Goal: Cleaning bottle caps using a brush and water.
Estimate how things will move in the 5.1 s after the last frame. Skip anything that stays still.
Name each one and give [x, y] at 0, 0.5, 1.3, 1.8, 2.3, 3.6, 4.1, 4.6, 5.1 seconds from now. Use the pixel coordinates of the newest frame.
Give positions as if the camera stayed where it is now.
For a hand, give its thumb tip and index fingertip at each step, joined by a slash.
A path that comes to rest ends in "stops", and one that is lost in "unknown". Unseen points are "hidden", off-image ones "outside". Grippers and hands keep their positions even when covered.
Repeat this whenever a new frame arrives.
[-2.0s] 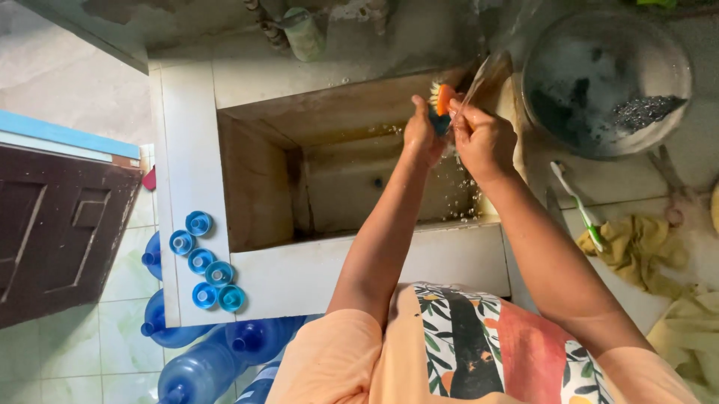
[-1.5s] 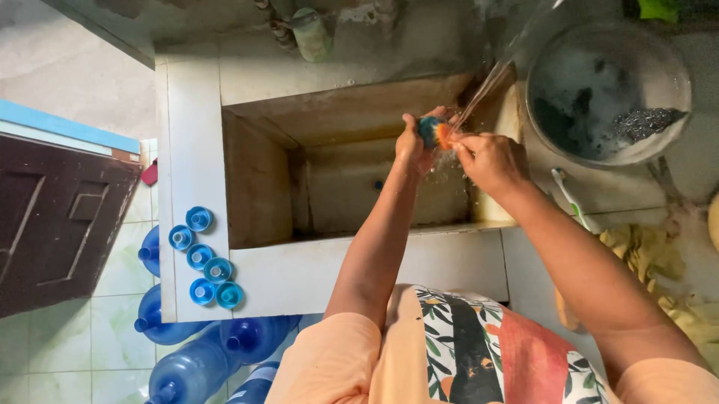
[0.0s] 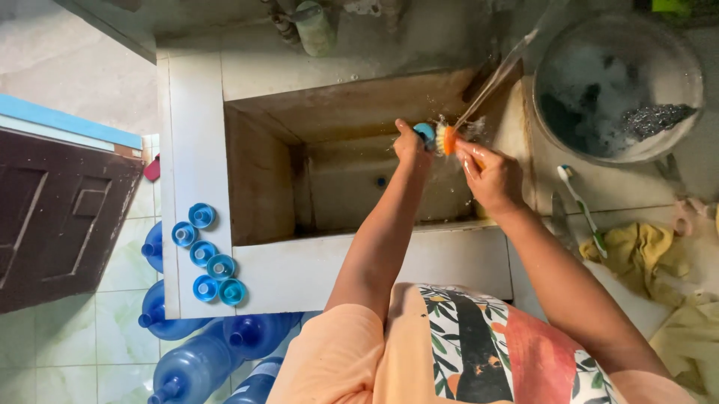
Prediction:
blue bottle cap: [424, 135] [426, 133] [430, 131] [440, 131] [447, 137] [452, 129] [420, 129] [450, 133] [444, 149]
orange scrub brush: [447, 140] [439, 131] [457, 139] [443, 107] [444, 112] [584, 227] stops
left hand: [396, 117]/[420, 124] [417, 102]/[432, 109] [414, 109]/[436, 116] [427, 101]/[450, 114] [424, 109]/[451, 119] [450, 124]/[452, 114] [427, 129]/[418, 124] [432, 121]/[458, 117] [435, 138]/[450, 144]
right hand: [460, 152]/[459, 140] [451, 144]/[452, 136] [469, 151]/[469, 141] [457, 122]/[454, 114] [457, 123]/[453, 115] [559, 185]/[568, 168] [427, 110]/[417, 121] [453, 149]/[450, 140] [449, 132]/[447, 130]

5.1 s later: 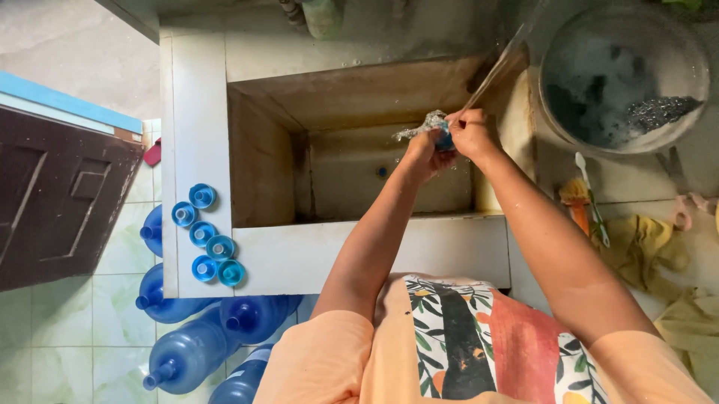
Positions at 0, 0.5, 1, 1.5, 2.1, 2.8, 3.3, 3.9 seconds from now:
left hand: [434, 126]/[449, 132] [430, 134]/[431, 128] [435, 142]/[440, 130] [442, 139]/[444, 141] [422, 136]/[419, 129] [452, 135]/[451, 115] [447, 139]/[433, 120] [437, 142]/[436, 130]
right hand: [448, 120]/[447, 117] [452, 132]/[445, 123] [453, 144]/[456, 127] [459, 134]/[458, 131] [438, 129]/[431, 125] [464, 96]/[455, 99] [448, 135]/[446, 129] [440, 135]/[436, 122]

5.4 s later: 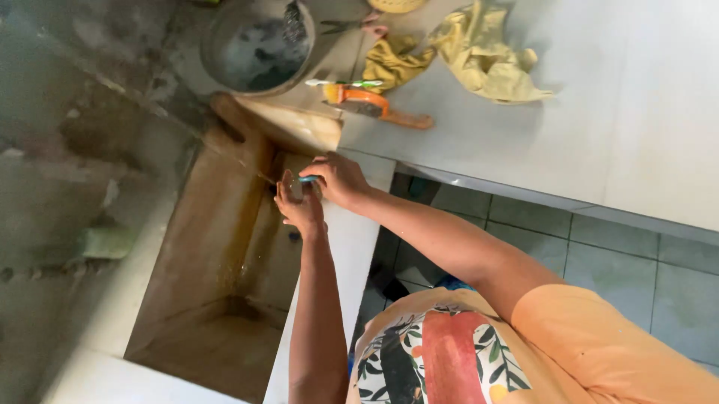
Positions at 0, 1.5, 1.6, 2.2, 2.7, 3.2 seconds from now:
blue bottle cap: [308, 178] outside outside outside outside outside
left hand: [308, 182]/[289, 170] outside outside outside outside outside
right hand: [318, 180]/[303, 174] outside outside outside outside outside

